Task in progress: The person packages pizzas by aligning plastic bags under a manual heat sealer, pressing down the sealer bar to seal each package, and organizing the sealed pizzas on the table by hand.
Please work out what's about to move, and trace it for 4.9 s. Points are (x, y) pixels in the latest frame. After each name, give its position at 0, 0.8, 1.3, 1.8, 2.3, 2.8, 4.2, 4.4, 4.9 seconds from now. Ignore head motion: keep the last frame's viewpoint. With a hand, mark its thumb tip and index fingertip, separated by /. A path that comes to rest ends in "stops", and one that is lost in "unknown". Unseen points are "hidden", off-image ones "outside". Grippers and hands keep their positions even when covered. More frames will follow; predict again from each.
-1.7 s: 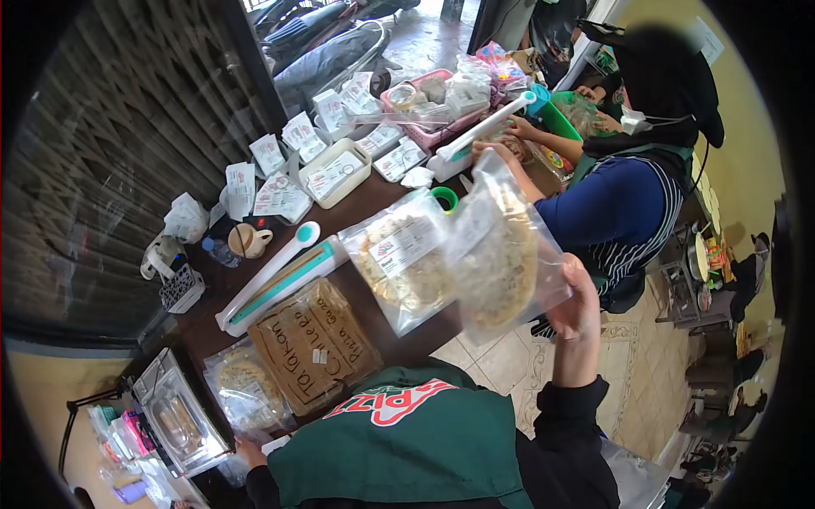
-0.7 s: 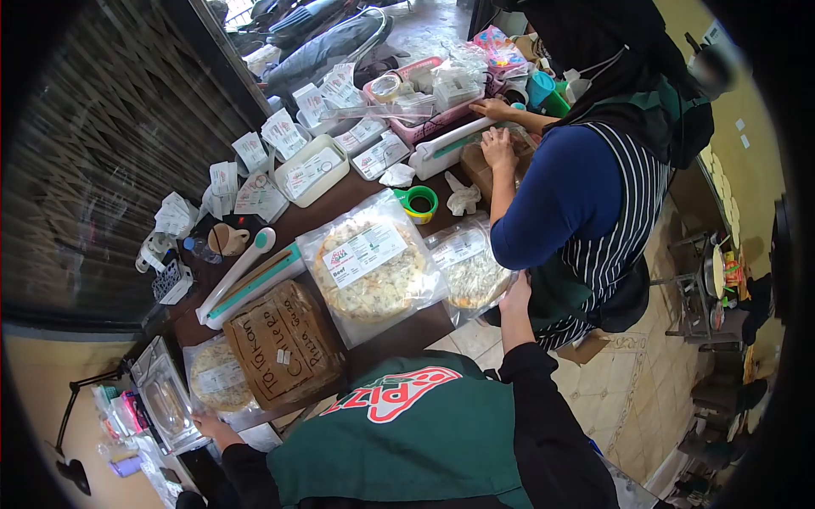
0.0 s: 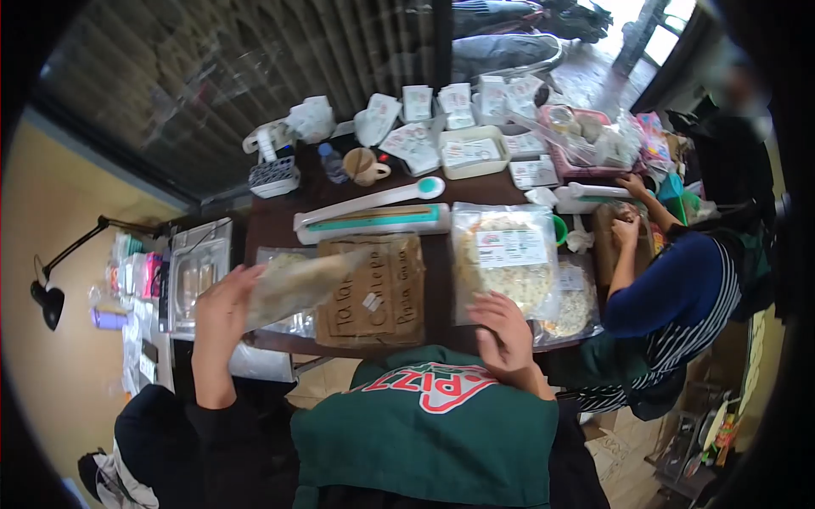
bagged pizza with white label: (295, 285) (354, 293) (380, 284) (378, 271) stops
left hand: (252, 286)/(256, 267) (267, 259)/(289, 254) (324, 241)/(324, 242) (323, 232)/(322, 234) (386, 272)/(380, 240) (378, 269)/(379, 244) (348, 316)/(354, 297) (348, 316)/(354, 297) (387, 281)/(396, 254)
right hand: (481, 331)/(473, 315) (393, 264)/(374, 263) (410, 244)/(416, 257) (413, 224)/(418, 233) (337, 189)/(370, 202) (342, 201)/(367, 210) stops

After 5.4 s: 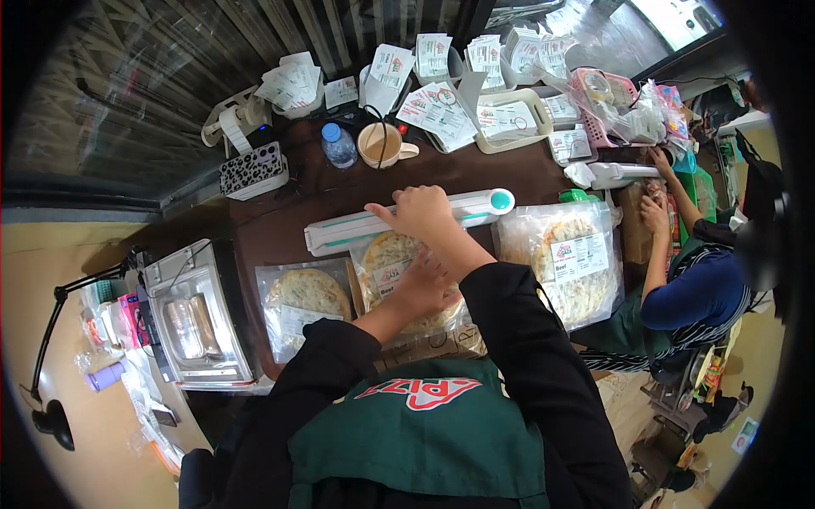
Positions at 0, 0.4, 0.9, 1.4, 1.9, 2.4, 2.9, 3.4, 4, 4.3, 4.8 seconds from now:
bagged pizza with white label: (407, 277) (407, 275) (409, 277) (406, 280) (408, 283) (412, 286) (413, 282) (419, 314) (679, 355) (663, 308) (640, 293)
left hand: (458, 297)/(462, 264) (455, 295)/(458, 266) (411, 346)/(418, 323) (404, 349)/(415, 330) (403, 349)/(414, 330) (405, 349)/(411, 327) (306, 328)/(283, 317) (276, 341)/(272, 345) (273, 345)/(269, 343) (275, 342)/(272, 335) (266, 350)/(257, 338)
right hand: (371, 210)/(407, 209) (375, 208)/(406, 211) (374, 207)/(405, 207) (374, 208)/(405, 210) (375, 209)/(404, 209) (390, 162)/(378, 190) (476, 313)/(486, 310) (480, 318)/(476, 329) (706, 369)/(695, 346) (681, 299)/(678, 301) (654, 307)/(649, 308)

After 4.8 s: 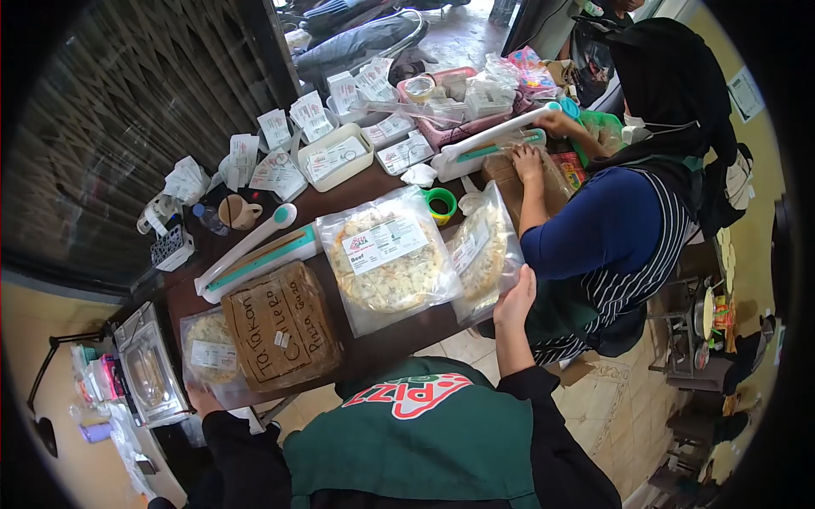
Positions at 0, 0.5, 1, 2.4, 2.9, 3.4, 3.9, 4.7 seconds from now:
bagged pizza with white label: (483, 255) (480, 263) (464, 263) (464, 263) (464, 263) (464, 263) (464, 263) hidden
bagged pizza with white label: (211, 349) (211, 349) (187, 349) (270, 332) (272, 309) (273, 304) (253, 300) (261, 298)
left hand: (192, 381)/(188, 374) (224, 389)/(214, 383) (162, 366)/(165, 359) (224, 307)/(229, 304) (229, 290)/(233, 295) (228, 285)/(233, 291) (281, 315)/(269, 284) (281, 301)/(270, 270)
right hand: (527, 265)/(518, 268) (536, 284)/(527, 283) (450, 334)/(448, 341) (299, 285)/(292, 293) (292, 255)/(302, 261) (297, 251)/(305, 256) (207, 232)/(213, 230) (229, 245)/(257, 251)

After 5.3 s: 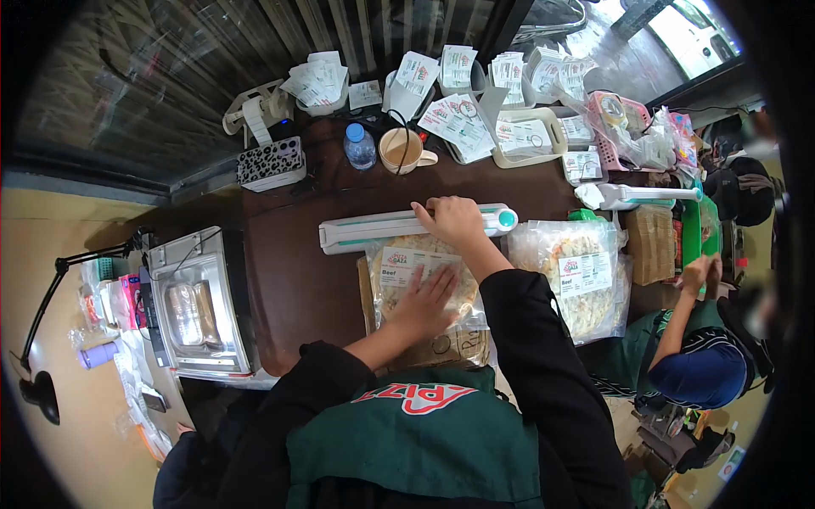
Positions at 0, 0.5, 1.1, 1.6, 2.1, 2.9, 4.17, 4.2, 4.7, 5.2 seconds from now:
left hand: (456, 315)/(455, 275) (475, 313)/(480, 281) (439, 351)/(450, 326) (440, 351)/(450, 326) (440, 350)/(449, 327) (439, 352)/(448, 327) (440, 350)/(447, 326) (440, 350)/(447, 326) (439, 351)/(446, 327) (323, 324)/(308, 307)
right hand: (416, 206)/(434, 213) (416, 206)/(433, 211) (415, 207)/(433, 211) (416, 208)/(433, 211) (415, 207)/(433, 211) (383, 197)/(409, 207) (382, 203)/(410, 213) (382, 202)/(410, 213) (380, 206)/(408, 212) (380, 178)/(388, 184)

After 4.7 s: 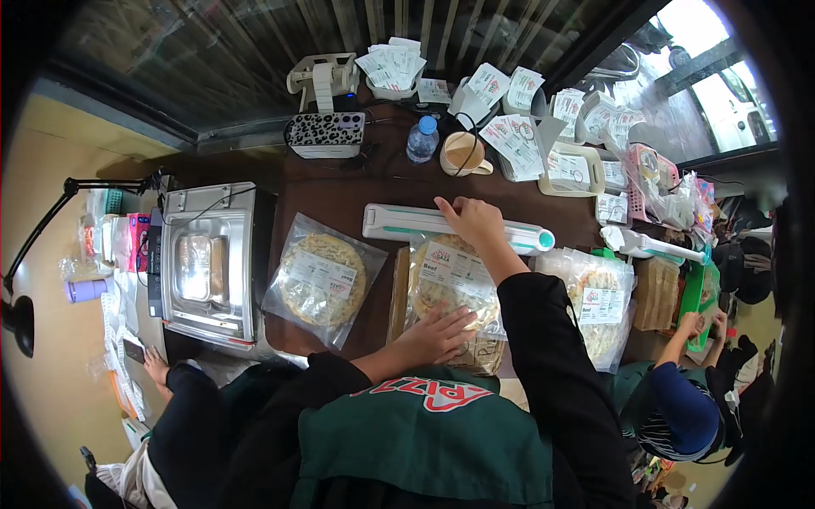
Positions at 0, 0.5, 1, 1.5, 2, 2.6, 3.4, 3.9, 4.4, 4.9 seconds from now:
bagged pizza with white label: (456, 281) (458, 282) (458, 282) (458, 282) (458, 282) (455, 275) (605, 375) (656, 357) (624, 353) (602, 329)
white and teal heat sealer: (458, 227) (469, 232) (463, 228) (462, 227) (479, 220) stops
left hand: (460, 353)/(472, 331) (351, 306)/(339, 285) (270, 283)/(270, 283) (269, 283)/(269, 290) (274, 292)/(272, 292) (269, 293)/(272, 302) (269, 310)/(279, 310) (295, 332)/(305, 324) (312, 341)/(322, 330) (321, 345)/(334, 336)
right hand: (438, 202)/(458, 214) (466, 175)/(460, 183) (445, 198)/(461, 210) (445, 199)/(464, 212) (454, 281)/(470, 254) (499, 319)/(499, 328) (647, 407)/(637, 414) (665, 371)/(661, 373) (638, 383)/(638, 376) (618, 366)/(615, 358)

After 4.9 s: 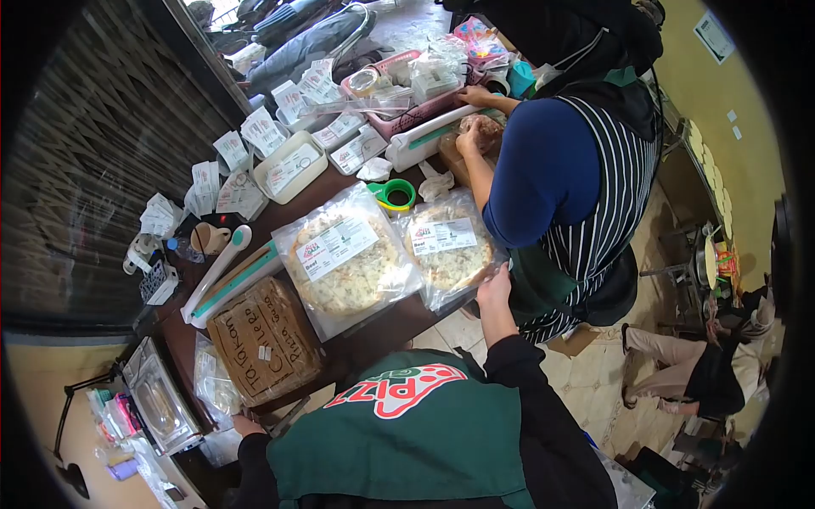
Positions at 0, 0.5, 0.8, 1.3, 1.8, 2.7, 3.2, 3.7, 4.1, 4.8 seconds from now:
bagged pizza with white label: (214, 379) (214, 379) (214, 379) (210, 377) (166, 390) (247, 344) (257, 334) (256, 321) (236, 317) (244, 319)
left hand: (229, 413)/(237, 403) (232, 413)/(239, 403) (232, 413)/(240, 404) (206, 414)/(208, 413) (137, 400)/(143, 393) (196, 342)/(205, 336) (210, 319)/(210, 319) (206, 310)/(212, 312) (221, 325)/(203, 312) (250, 317)/(239, 295)
right hand: (507, 262)/(498, 257) (438, 288)/(428, 296) (454, 298)/(445, 301) (445, 308)/(439, 318) (257, 387)/(255, 376) (250, 297)/(243, 305) (256, 280)/(269, 287) (256, 267)/(269, 273) (251, 262)/(259, 268) (206, 271)/(235, 271)

